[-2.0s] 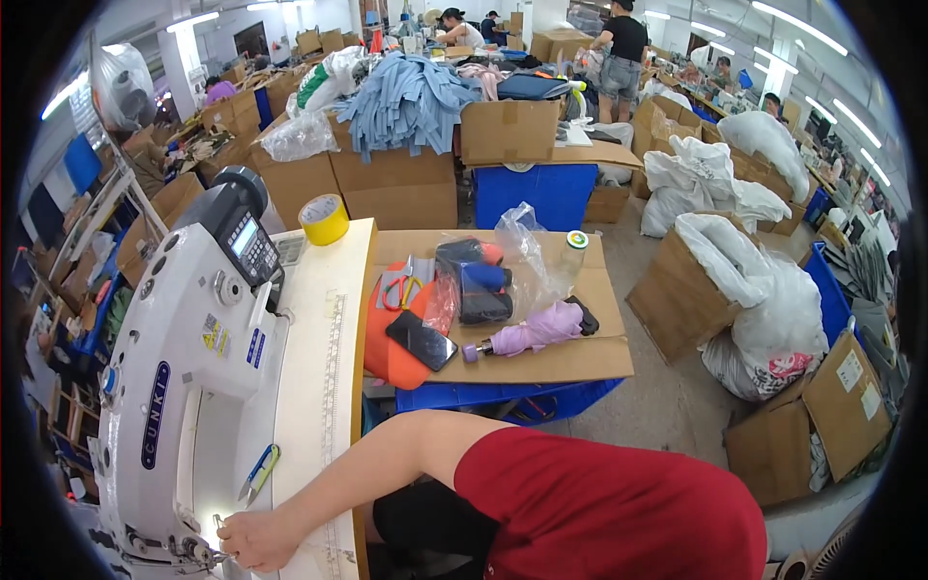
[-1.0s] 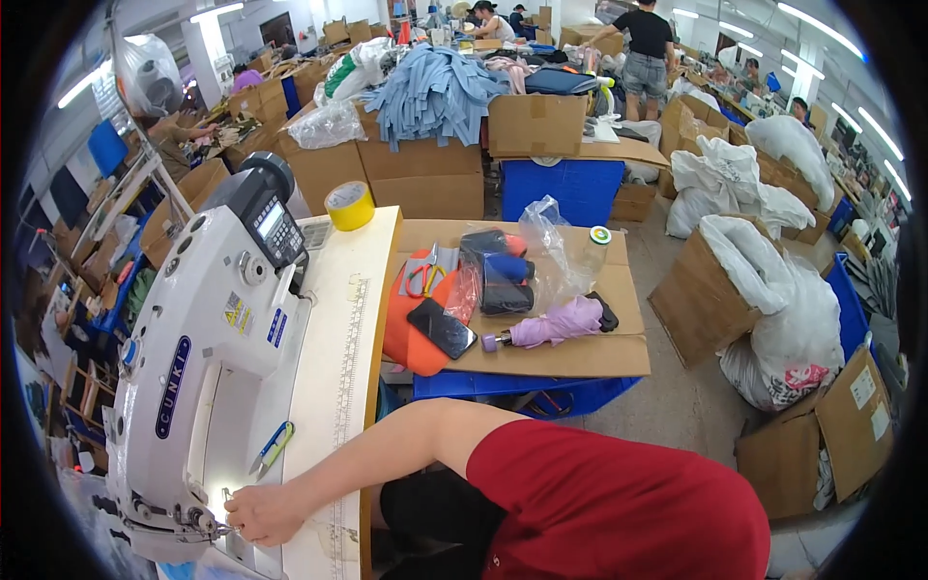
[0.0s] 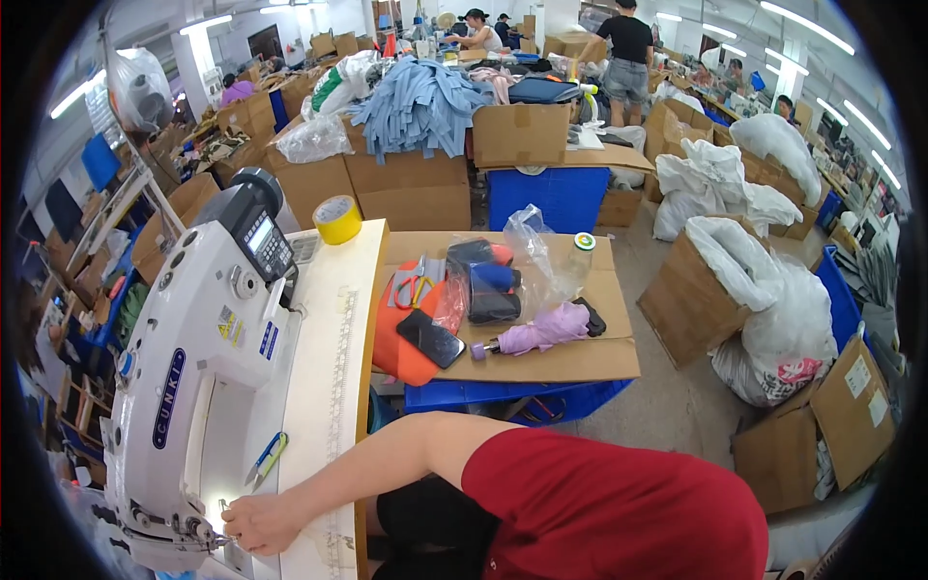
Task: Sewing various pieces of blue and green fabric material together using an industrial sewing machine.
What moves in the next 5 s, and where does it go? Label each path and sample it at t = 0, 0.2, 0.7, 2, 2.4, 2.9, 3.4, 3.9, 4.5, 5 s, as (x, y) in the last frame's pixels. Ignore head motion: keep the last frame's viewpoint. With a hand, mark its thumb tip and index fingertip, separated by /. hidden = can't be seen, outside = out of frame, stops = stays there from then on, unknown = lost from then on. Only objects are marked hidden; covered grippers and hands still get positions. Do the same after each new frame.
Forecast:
right hand: (257, 548)/(260, 540) (253, 548)/(258, 539) (258, 542)/(264, 535) (257, 546)/(261, 539) (264, 549)/(265, 539) (286, 576)/outside outside outside (305, 576)/outside (275, 574)/(253, 563)

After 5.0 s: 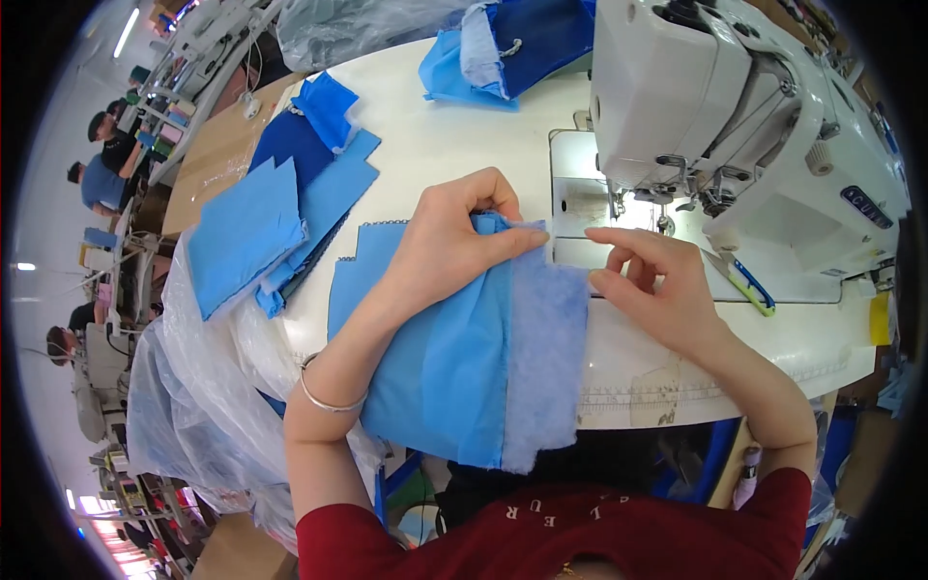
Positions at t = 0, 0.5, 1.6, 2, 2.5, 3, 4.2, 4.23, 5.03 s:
layered blue fabric panel with navy mesh and padding: (464, 336) (476, 356) (517, 349) (519, 364) (536, 372) (253, 235) (459, 307) stops
left hand: (531, 240)/(504, 229) (556, 271)/(543, 250) (554, 237)/(533, 220) (563, 246)/(547, 238) (565, 262)/(554, 261) (163, 94)/(164, 115) (570, 285)/(558, 269) (570, 282)/(558, 269) (585, 290)/(575, 279)
right hand: (591, 282)/(590, 235) (571, 313)/(574, 314) (583, 284)/(595, 297) (588, 287)/(590, 312) (598, 308)/(578, 302) (619, 254)/(593, 229) (615, 286)/(613, 268) (615, 289)/(612, 270) (605, 294)/(620, 298)

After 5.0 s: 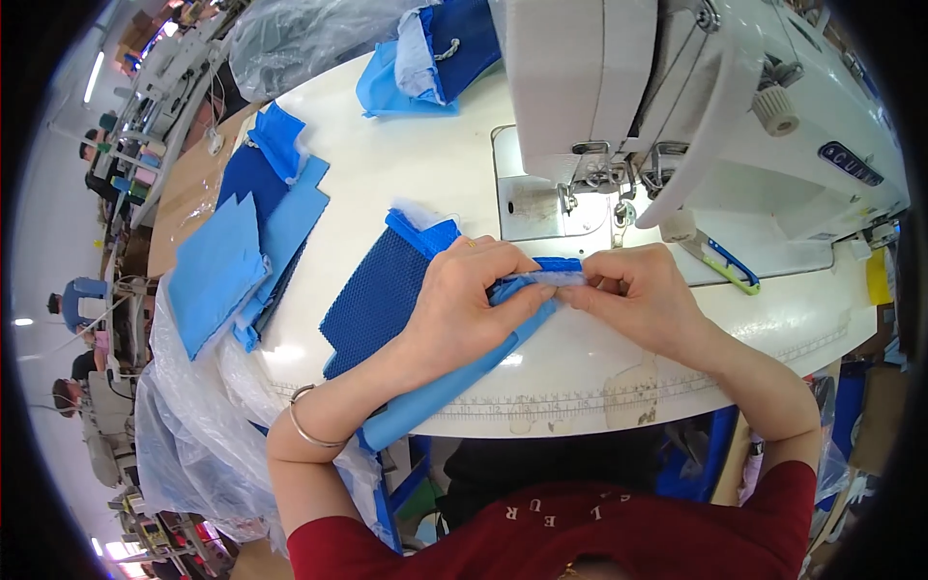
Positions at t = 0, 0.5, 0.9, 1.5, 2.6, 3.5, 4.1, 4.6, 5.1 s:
layered blue fabric panel with navy mesh and padding: (418, 322) (418, 323) (418, 324) (417, 326) (419, 324) (419, 330) (431, 329) (424, 300) (425, 285)
left hand: (543, 293)/(532, 282) (543, 294)/(533, 282) (541, 293)/(540, 248) (535, 294)/(529, 275) (534, 296)/(528, 282) (535, 296)/(528, 281) (539, 257)/(520, 254) (552, 232)/(542, 207) (550, 219)/(565, 172)
right hand: (566, 294)/(585, 296) (566, 300)/(591, 303) (565, 299)/(594, 306) (587, 284)/(589, 259) (578, 284)/(580, 281) (570, 290)/(571, 279) (592, 266)/(595, 252) (586, 266)/(584, 241) (590, 261)/(588, 232)

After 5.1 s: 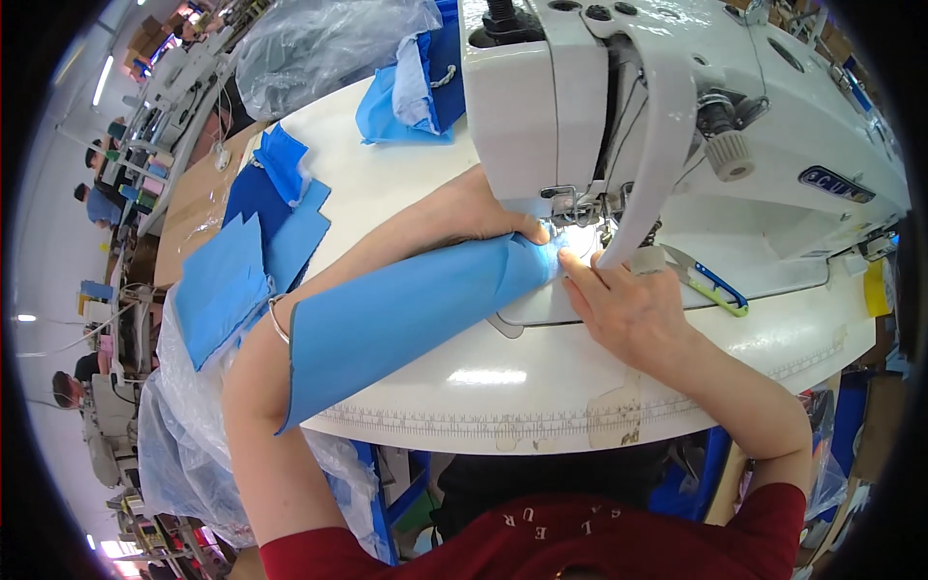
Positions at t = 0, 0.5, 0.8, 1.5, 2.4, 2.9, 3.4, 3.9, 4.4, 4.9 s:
layered blue fabric panel with navy mesh and padding: (418, 307) (418, 303) (411, 300) (416, 303) (401, 270) (396, 262) (396, 255) (370, 260) (368, 353) (464, 390)
left hand: (537, 244)/(553, 198) (535, 242)/(545, 202) (538, 240)/(548, 199) (472, 239)/(456, 191) (512, 291)/(535, 262) (513, 277)/(521, 258) (514, 272)/(532, 247) (488, 255)/(491, 237) (340, 353)/(343, 314) (410, 357)/(414, 318)
right hand: (576, 285)/(573, 258) (575, 286)/(564, 253) (579, 288)/(562, 256) (569, 285)/(562, 255) (576, 283)/(565, 259) (582, 286)/(566, 253) (578, 284)/(564, 254) (563, 291)/(559, 260) (580, 267)/(572, 243) (583, 291)/(580, 281)

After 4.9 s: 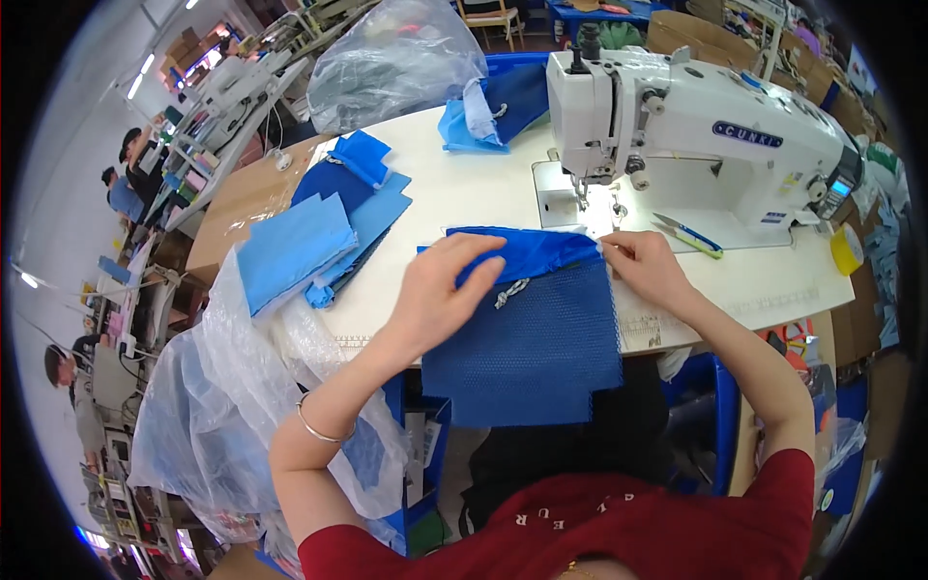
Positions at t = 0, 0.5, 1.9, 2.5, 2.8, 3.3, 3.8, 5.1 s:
layered blue fabric panel with navy mesh and padding: (522, 319) (510, 302) (452, 261) (453, 290) (465, 293) (466, 308) (468, 305) (403, 218)
left hand: (496, 264)/(498, 241) (517, 293)/(519, 252) (376, 263)/(374, 213) (351, 264)/(359, 235) (371, 271)/(376, 247) (430, 231)/(423, 208) (435, 215)/(439, 196) (357, 160)/(341, 168)
right hand: (604, 248)/(601, 247) (582, 296)/(586, 322) (573, 290)/(562, 306) (569, 296)/(559, 304) (572, 297)/(565, 305) (572, 297)/(566, 305) (573, 300)/(565, 309) (575, 305)/(567, 311)

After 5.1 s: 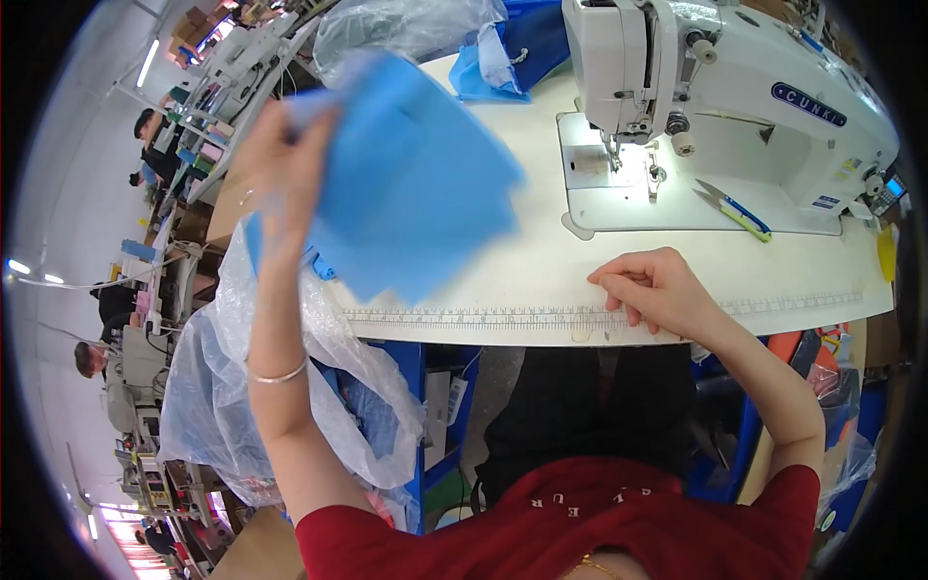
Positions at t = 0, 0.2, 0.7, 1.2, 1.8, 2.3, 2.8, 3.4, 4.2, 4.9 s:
layered blue fabric panel with navy mesh and padding: (406, 181) (336, 123) (504, 223) (508, 219) (516, 234) (510, 236) stops
left hand: (348, 122)/(333, 132) (367, 158)/(361, 160) (559, 291)/(565, 276) (578, 225)/(577, 215) (581, 229)/(578, 219) (577, 234)/(580, 214) (590, 233)/(588, 219) (585, 230)/(590, 209) (587, 227)/(589, 206) (594, 231)/(588, 214)
right hand: (604, 282)/(594, 287) (598, 270)/(591, 283) (597, 248)/(613, 259) (614, 236)/(620, 242) (622, 237)/(617, 206) (626, 246)/(631, 228) (623, 248)/(640, 238) (620, 244)/(635, 233) (628, 234)/(619, 214) (623, 236)/(619, 219)

